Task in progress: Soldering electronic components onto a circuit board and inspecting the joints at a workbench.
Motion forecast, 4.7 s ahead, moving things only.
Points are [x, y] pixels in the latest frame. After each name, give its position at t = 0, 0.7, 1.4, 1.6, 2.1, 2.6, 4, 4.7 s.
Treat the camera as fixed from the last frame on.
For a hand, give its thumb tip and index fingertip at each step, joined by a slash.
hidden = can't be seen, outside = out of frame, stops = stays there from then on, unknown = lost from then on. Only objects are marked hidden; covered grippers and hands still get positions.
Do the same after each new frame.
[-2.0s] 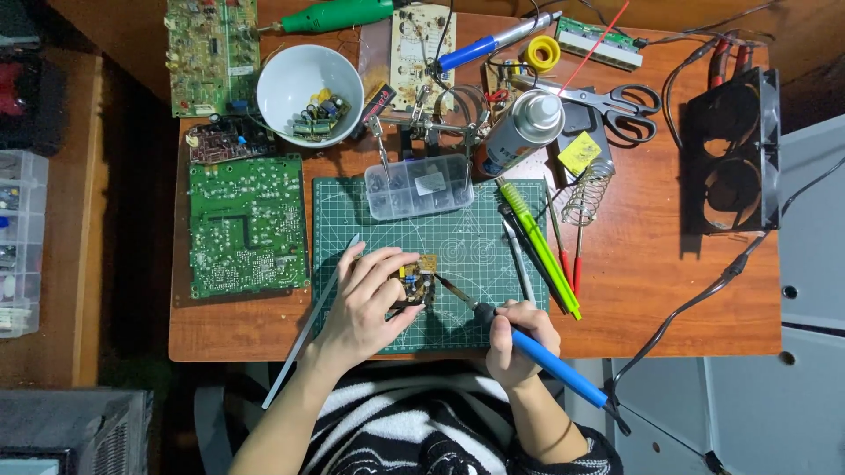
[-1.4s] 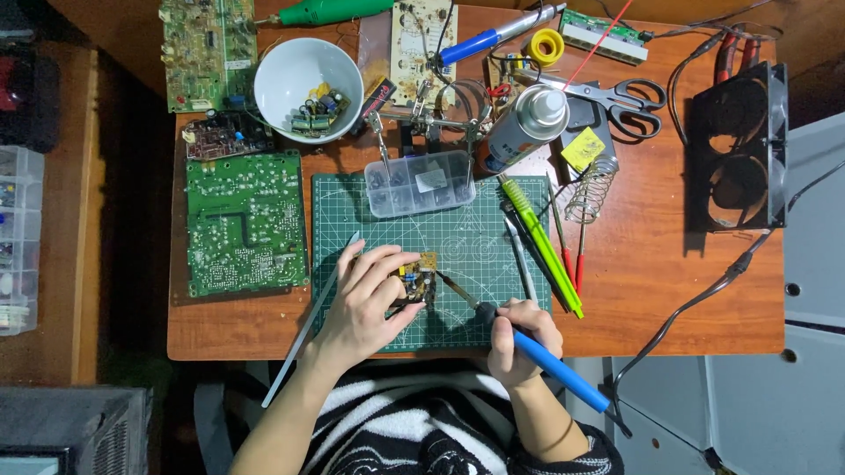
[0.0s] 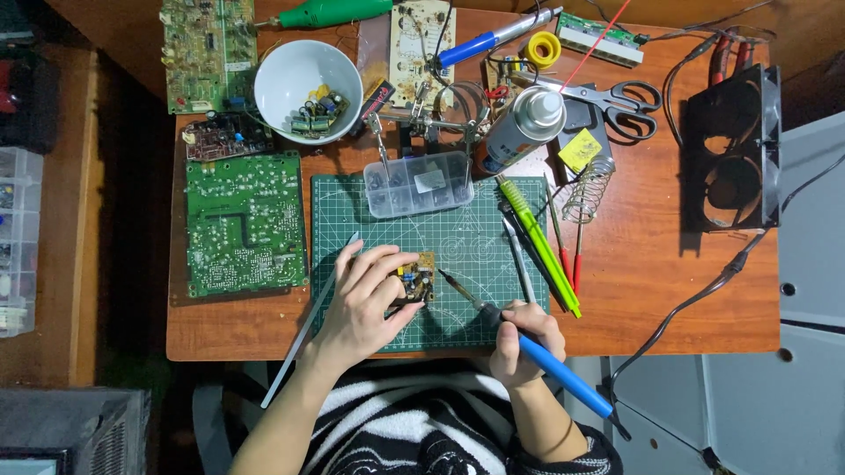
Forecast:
blue-handled soldering iron: [528, 346] [590, 358] [562, 365] [565, 368] [508, 358] [505, 358] [504, 352] [502, 349]
right hand: [508, 322]/[507, 316] [571, 324]/[571, 333] [541, 334]/[538, 335] [546, 337]/[542, 338] [486, 335]/[482, 330] [483, 336]/[481, 331] [480, 326]/[478, 322] [476, 323]/[476, 320]

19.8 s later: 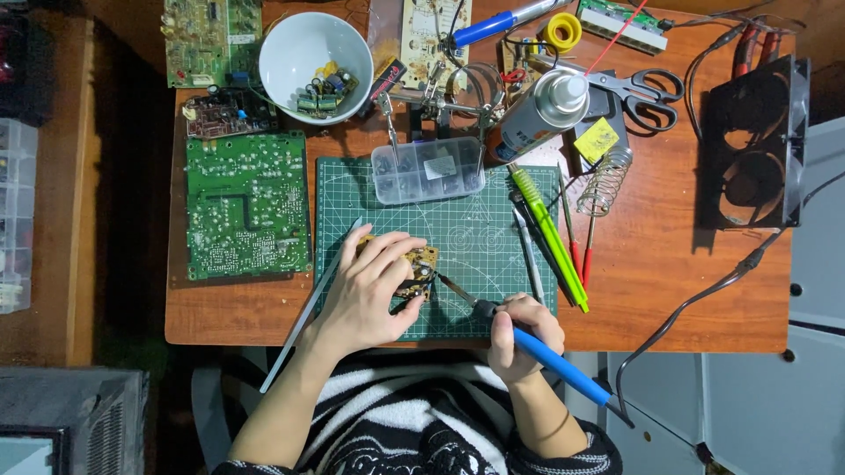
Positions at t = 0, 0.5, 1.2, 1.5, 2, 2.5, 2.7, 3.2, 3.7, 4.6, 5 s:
blue-handled soldering iron: [523, 339] [524, 339] [524, 336] [523, 336] [523, 335] [524, 341] [523, 341] [522, 344] [504, 360] [498, 354] [506, 356]
right hand: [504, 311]/[499, 317] [504, 311]/[499, 317] [504, 310]/[498, 315] [504, 309]/[499, 316] [503, 310]/[499, 317] [501, 313]/[496, 319] [500, 314]/[497, 321] [500, 317]/[497, 323] [477, 329]/[476, 329] [476, 330]/[476, 328] [483, 330]/[482, 326]

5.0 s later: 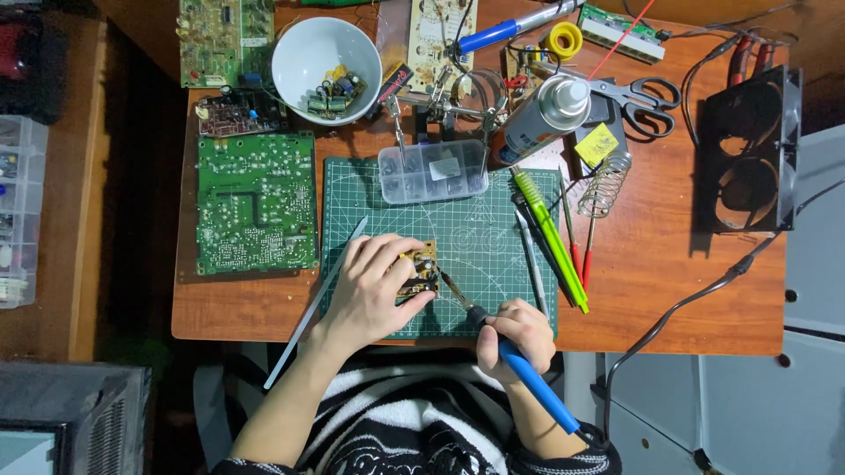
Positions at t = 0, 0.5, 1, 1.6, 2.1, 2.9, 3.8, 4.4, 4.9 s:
blue-handled soldering iron: [508, 352] [509, 351] [537, 348] [568, 354] [595, 350] [538, 358] [589, 352] [576, 356] [544, 357]
small tan circuit board: [403, 269] [405, 268] [404, 269] [406, 269] [410, 261] [408, 250] [413, 247] [411, 247] [415, 253]
right hand: [486, 326]/[485, 324] [489, 325]/[487, 324] [528, 326]/[525, 325] [562, 332]/[557, 333] [594, 333]/[586, 332] [522, 332]/[516, 330] [575, 322]/[571, 325] [563, 331]/[555, 331] [528, 330]/[521, 333]

